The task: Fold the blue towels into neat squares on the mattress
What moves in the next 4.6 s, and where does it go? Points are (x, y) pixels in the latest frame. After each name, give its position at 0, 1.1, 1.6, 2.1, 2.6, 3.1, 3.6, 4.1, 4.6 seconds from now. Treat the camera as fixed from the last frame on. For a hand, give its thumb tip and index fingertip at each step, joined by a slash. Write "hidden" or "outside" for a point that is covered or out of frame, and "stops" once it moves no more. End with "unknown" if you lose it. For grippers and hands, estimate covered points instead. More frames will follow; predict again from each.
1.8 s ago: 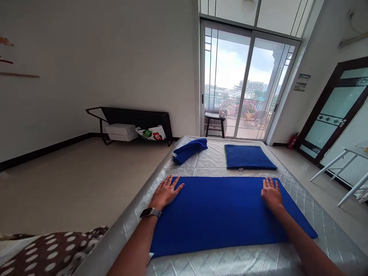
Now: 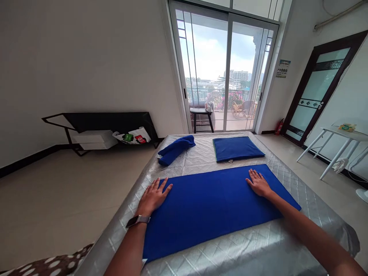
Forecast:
blue towel with white tag: (214, 205) (214, 205) (214, 205) (214, 205) (225, 195) (227, 193) (221, 199) (211, 196) (192, 204)
right hand: (245, 178)/(247, 170) (255, 168)/(256, 163) (264, 171)/(263, 165) (293, 204)/(294, 207) (297, 205)/(296, 209) (298, 203)/(295, 209) (305, 200)/(299, 202) (192, 218)/(185, 220) (135, 251)/(130, 254)

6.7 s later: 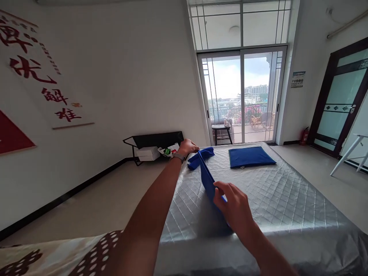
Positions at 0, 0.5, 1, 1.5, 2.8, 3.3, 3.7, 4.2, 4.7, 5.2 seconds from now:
blue towel with white tag: (210, 188) (245, 180) (264, 176) (248, 183) (255, 184) (238, 195) stops
right hand: (219, 189)/(211, 188) (256, 170)/(252, 169) (292, 147)/(287, 143) (278, 149)/(274, 147) (230, 190)/(226, 192) unknown

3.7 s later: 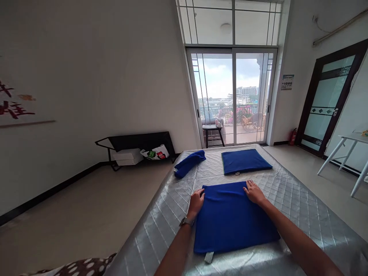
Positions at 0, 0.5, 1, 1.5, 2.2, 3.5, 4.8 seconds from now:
left hand: (204, 193)/(207, 189) (212, 193)/(216, 186) (237, 193)/(235, 185) (214, 192)/(208, 186) (233, 193)/(230, 186) (214, 196)/(207, 189) (213, 220)/(204, 208)
right hand: (243, 186)/(244, 180) (244, 187)/(246, 180) (244, 187)/(245, 180) (244, 187)/(246, 180) (245, 189)/(247, 181) (248, 200)/(250, 190) (251, 209)/(252, 198)

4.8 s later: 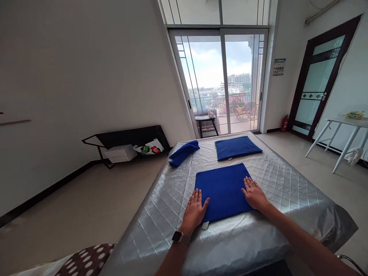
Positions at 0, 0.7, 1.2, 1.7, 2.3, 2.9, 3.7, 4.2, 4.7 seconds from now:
left hand: (208, 199)/(200, 190) (245, 193)/(240, 184) (207, 206)/(201, 195) (208, 206)/(202, 195) (234, 180)/(229, 174) (202, 183)/(194, 179) (233, 174)/(231, 168) (206, 177)/(201, 173) (208, 176)/(203, 172)
right hand: (241, 187)/(243, 178) (245, 194)/(244, 183) (243, 193)/(245, 183) (237, 177)/(239, 170) (238, 178)/(240, 171) (236, 171)/(238, 165) (234, 170)/(236, 164) (235, 170)/(237, 164) (237, 171)/(239, 166)

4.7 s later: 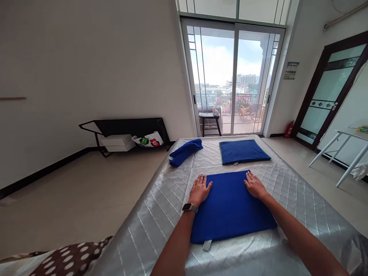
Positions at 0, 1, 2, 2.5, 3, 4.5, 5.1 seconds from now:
left hand: (211, 181)/(205, 175) (242, 188)/(238, 180) (212, 187)/(205, 180) (227, 187)/(223, 178) (232, 181)/(228, 175) (243, 189)/(242, 180) (209, 194)/(202, 185)

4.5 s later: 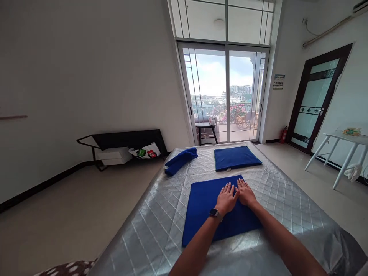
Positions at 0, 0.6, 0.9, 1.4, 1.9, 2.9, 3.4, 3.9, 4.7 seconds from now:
left hand: (235, 194)/(234, 185) (202, 201)/(196, 193) (203, 200)/(196, 193) (234, 201)/(230, 192) (205, 211)/(200, 201) (244, 214)/(239, 201) (205, 226)/(199, 211) (203, 227)/(199, 213) (224, 196)/(220, 187)
right hand: (235, 187)/(236, 180) (235, 187)/(237, 179) (238, 194)/(240, 185) (238, 195)/(239, 186) (238, 195)/(239, 186) (244, 211)/(243, 198) (244, 211)/(245, 199) (237, 191)/(238, 183) (236, 191)/(238, 183)

